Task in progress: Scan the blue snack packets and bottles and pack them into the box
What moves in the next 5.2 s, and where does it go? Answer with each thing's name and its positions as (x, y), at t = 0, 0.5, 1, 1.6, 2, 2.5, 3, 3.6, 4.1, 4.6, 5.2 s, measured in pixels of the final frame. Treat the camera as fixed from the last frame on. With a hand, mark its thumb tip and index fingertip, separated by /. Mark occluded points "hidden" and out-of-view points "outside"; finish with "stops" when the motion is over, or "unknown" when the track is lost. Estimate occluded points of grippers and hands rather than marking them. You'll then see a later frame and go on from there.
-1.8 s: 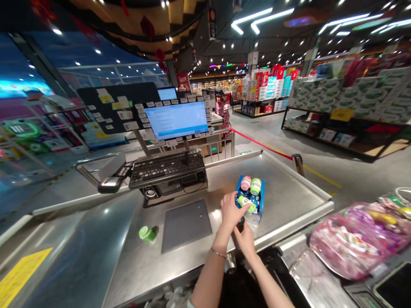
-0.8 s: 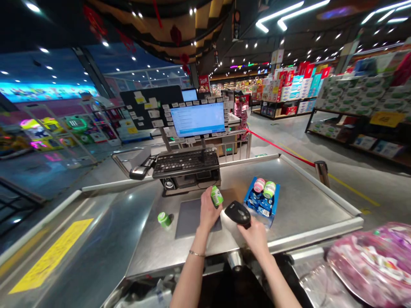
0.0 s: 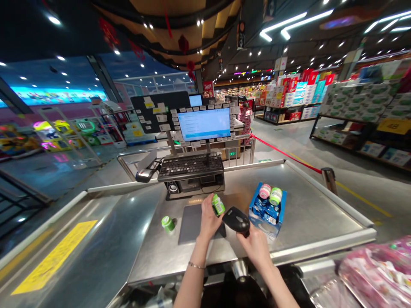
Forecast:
black barcode scanner: (236, 221) (238, 221) (225, 228) (228, 227) (251, 218) (294, 215) (287, 214) (245, 221) (237, 224) (231, 228) (230, 232)
small green bottle: (218, 205) (218, 206) (178, 230) (170, 222) stops
small pink bottle: (265, 192) (265, 192) (265, 192) (265, 192) (265, 192) (266, 188) (256, 184) (217, 199) (211, 207) (193, 226) (171, 231)
left hand: (221, 211)/(214, 195) (219, 212)/(213, 194) (187, 235)/(185, 224) (176, 230)/(177, 221) (234, 214)/(235, 206) (266, 196)/(266, 184) (259, 185)/(255, 181) (214, 203)/(209, 197) (207, 211)/(204, 204) (195, 227)/(190, 222) (175, 229)/(165, 226)
right hand: (242, 232)/(239, 224) (242, 231)/(241, 224) (228, 235)/(229, 231) (231, 235)/(233, 230) (251, 225)/(251, 221) (285, 217)/(283, 220) (281, 218)/(279, 220) (247, 230)/(245, 223) (238, 232)/(238, 231) (232, 237)/(234, 236) (230, 239)/(233, 237)

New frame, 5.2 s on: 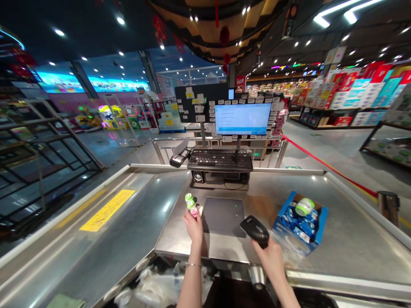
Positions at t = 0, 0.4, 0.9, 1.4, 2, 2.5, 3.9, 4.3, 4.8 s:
black barcode scanner: (254, 230) (279, 223) (329, 229) (320, 227) (274, 224) (256, 228) (337, 232) stops
small green bottle: (304, 207) (304, 207) (304, 198) (286, 198) (248, 201) (206, 220) (196, 215) stops
left hand: (199, 212)/(190, 208) (255, 209)/(245, 195) (308, 210)/(307, 196) (291, 204)/(282, 195) (251, 209)/(243, 201) (209, 218)/(206, 212) (303, 221)/(307, 212) (309, 223)/(312, 216) (312, 228)/(319, 219)
right hand: (255, 238)/(256, 236) (278, 230)/(278, 225) (328, 232)/(324, 233) (317, 232)/(314, 228) (276, 234)/(274, 228) (256, 234)/(257, 232) (327, 230)/(320, 231) (329, 231)/(322, 234) (328, 231)/(322, 237)

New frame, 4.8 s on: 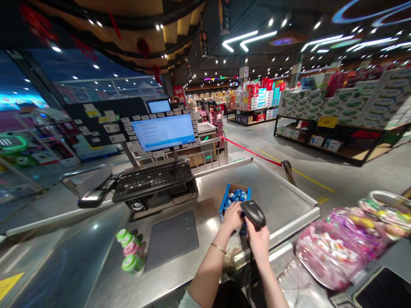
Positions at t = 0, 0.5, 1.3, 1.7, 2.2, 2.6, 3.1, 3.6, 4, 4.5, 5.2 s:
black barcode scanner: (253, 214) (250, 215) (215, 234) (213, 232) (202, 239) (206, 238) (237, 218) (258, 215) (257, 215) (229, 224) (225, 226)
blue snack packet: hidden (225, 203) (192, 224) (191, 225) (165, 250) (152, 241) stops
blue snack packet: hidden hidden hidden hidden hidden hidden hidden hidden (235, 210) (211, 209) (182, 232)
left hand: (244, 216)/(248, 206) (218, 199)/(223, 197) (180, 228)/(188, 221) (177, 229)/(188, 223) (170, 258)/(170, 250) (158, 247)/(160, 240) (224, 219)/(227, 210) (242, 219)/(239, 211) (238, 211)/(237, 209) (206, 209)/(205, 208) (179, 231)/(177, 235)
right hand: (246, 217)/(247, 222) (246, 219)/(247, 219) (215, 243)/(217, 238) (213, 240)/(215, 239) (201, 247)/(205, 247) (205, 246)/(208, 243) (233, 225)/(237, 221) (252, 221)/(256, 217) (252, 219)/(255, 216) (231, 233)/(232, 230) (225, 233)/(228, 229)

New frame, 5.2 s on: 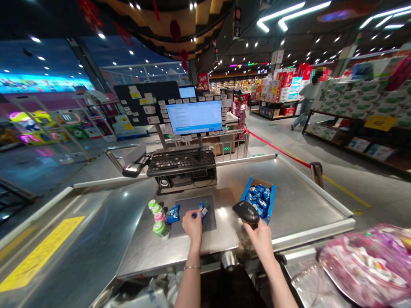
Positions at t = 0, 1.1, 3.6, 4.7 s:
black barcode scanner: (246, 213) (279, 211) (272, 183) (256, 213)
blue snack packet: (202, 210) (178, 221) stops
blue snack packet: hidden hidden (257, 179) (236, 200)
left hand: (200, 209)/(198, 212) (258, 206)/(263, 205) (262, 192)/(253, 186) (234, 207)/(230, 191)
right hand: (246, 220)/(248, 217) (273, 214)/(272, 213) (270, 183)/(269, 190) (258, 221)/(257, 218)

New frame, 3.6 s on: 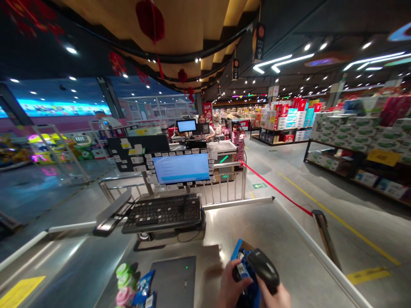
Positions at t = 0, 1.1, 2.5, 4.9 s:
black barcode scanner: (263, 269) outside outside outside
blue snack packet: (242, 270) outside outside outside
left hand: (252, 281)/(243, 263) (215, 305)/(211, 279) outside outside/(192, 290)
right hand: (259, 273)/(260, 275) outside outside outside

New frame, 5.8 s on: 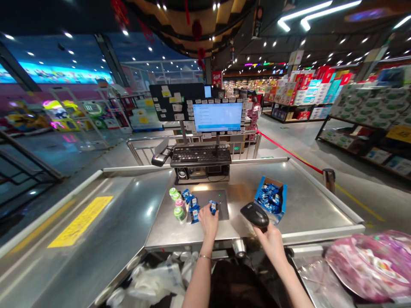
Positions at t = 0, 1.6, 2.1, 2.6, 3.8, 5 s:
black barcode scanner: (254, 216) (308, 218) (296, 217) (285, 217) (250, 209) (270, 206)
blue snack packet: (213, 207) (203, 201) stops
blue snack packet: hidden hidden (271, 185) (255, 200) (228, 200) (207, 211)
left hand: (216, 211)/(212, 204) (273, 198)/(269, 192) (271, 195)/(274, 194) (250, 203)/(246, 204) (224, 205)/(223, 204) (246, 204)/(248, 199)
right hand: (255, 223)/(256, 222) (298, 219)/(294, 231) unknown

